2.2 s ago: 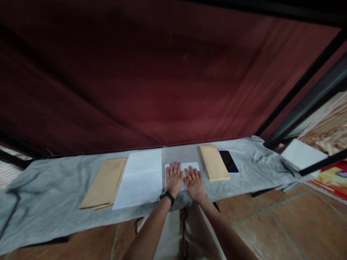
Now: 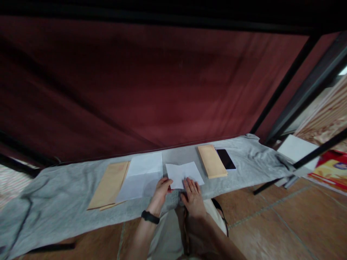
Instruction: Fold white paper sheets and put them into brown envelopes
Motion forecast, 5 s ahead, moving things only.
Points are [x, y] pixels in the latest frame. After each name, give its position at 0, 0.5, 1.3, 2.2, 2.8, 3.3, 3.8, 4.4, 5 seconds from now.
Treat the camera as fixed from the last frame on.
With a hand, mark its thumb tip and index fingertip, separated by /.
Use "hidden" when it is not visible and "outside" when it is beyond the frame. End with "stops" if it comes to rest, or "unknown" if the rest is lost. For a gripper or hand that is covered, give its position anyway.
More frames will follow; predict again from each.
folded white paper: [184, 175] [187, 163] [180, 179] stops
left hand: [173, 181]/[172, 182] [164, 182]/[164, 183] [167, 197]/[173, 186] [168, 183]/[168, 174] [181, 187]/[183, 176] [179, 184]/[180, 174] [177, 182]/[174, 172] [190, 180]/[188, 171] [178, 181]/[172, 173]
right hand: [184, 193]/[184, 181] [196, 170]/[192, 167] [193, 184]/[190, 184] [192, 180]/[191, 172] [181, 177]/[178, 172] [177, 178]/[175, 171] [186, 179]/[185, 170] [191, 181]/[187, 171] [189, 179]/[188, 170]

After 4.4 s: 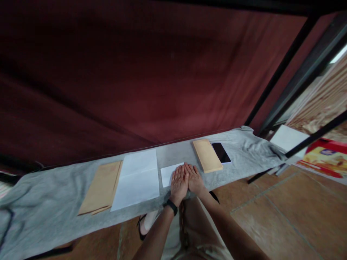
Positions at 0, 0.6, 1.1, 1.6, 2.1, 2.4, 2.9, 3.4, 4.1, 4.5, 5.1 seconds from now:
folded white paper: [173, 174] [175, 173] [174, 173] [174, 174] [174, 174] [173, 174] [173, 175] [188, 161] [178, 172] stops
large creased white sheet: [138, 178] [138, 178] [138, 178] [138, 178] [138, 178] [138, 178] [138, 178] [138, 178] [138, 178] [138, 178] [129, 174]
left hand: [186, 176]/[184, 167] [174, 178]/[168, 170] [173, 180]/[166, 171] [172, 180]/[167, 171] [179, 185]/[177, 174] [171, 187]/[167, 178] [167, 178]/[165, 173] [169, 171]/[167, 167] [165, 176]/[164, 165] [165, 175]/[164, 166] [137, 182]/[130, 177]
right hand: [187, 177]/[183, 167] [185, 175]/[183, 166] [179, 180]/[177, 172] [185, 176]/[184, 167] [186, 176]/[185, 167] [186, 176]/[185, 167] [186, 177]/[185, 168] [188, 169]/[182, 165] [183, 177]/[179, 177] [178, 176]/[175, 168] [178, 177]/[175, 169]

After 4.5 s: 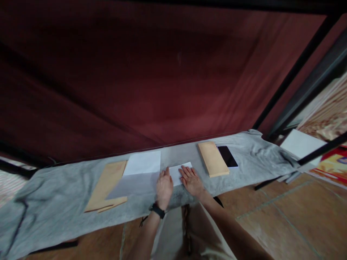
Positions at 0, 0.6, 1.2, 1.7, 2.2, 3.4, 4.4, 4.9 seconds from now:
large creased white sheet: [140, 174] [135, 174] [142, 175] [144, 177] [142, 177] [142, 177] [147, 180] [148, 180]
small bunch of brown envelopes: [107, 186] [107, 186] [107, 186] [107, 186] [108, 185] hidden [136, 179] [135, 179]
left hand: [169, 176]/[169, 167] [142, 182]/[136, 176] [125, 185]/[119, 184] [139, 190]/[138, 189] [109, 190]/[101, 194] unknown

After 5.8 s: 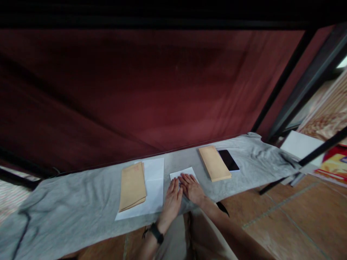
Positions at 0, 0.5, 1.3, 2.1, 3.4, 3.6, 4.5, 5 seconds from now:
left hand: [179, 192]/[178, 180] [182, 183]/[176, 175] [177, 188]/[176, 177] [188, 190]/[186, 178] [181, 184]/[176, 175] [181, 184]/[175, 176] [183, 196]/[177, 185] [188, 200]/[181, 187]
right hand: [183, 187]/[179, 178] [186, 182]/[185, 172] [181, 189]/[179, 180] [193, 187]/[193, 176] [188, 179]/[190, 169] [190, 180]/[192, 171] [196, 184]/[196, 174] [196, 185]/[195, 174]

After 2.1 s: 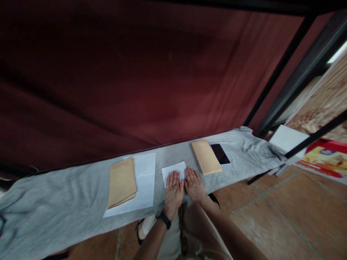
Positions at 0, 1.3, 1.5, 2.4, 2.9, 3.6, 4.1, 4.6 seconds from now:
left hand: [180, 184]/[178, 173] [172, 179]/[168, 171] [172, 179]/[167, 171] [175, 190]/[169, 180] [180, 194]/[173, 182] [186, 176]/[186, 169] [181, 173]/[177, 165] [172, 182]/[165, 174]
right hand: [185, 181]/[185, 170] [179, 173]/[182, 164] [182, 175]/[184, 166] [187, 179]/[188, 169] [187, 179]/[187, 169] [184, 187]/[182, 177] [183, 186]/[182, 175] [185, 185]/[186, 174]

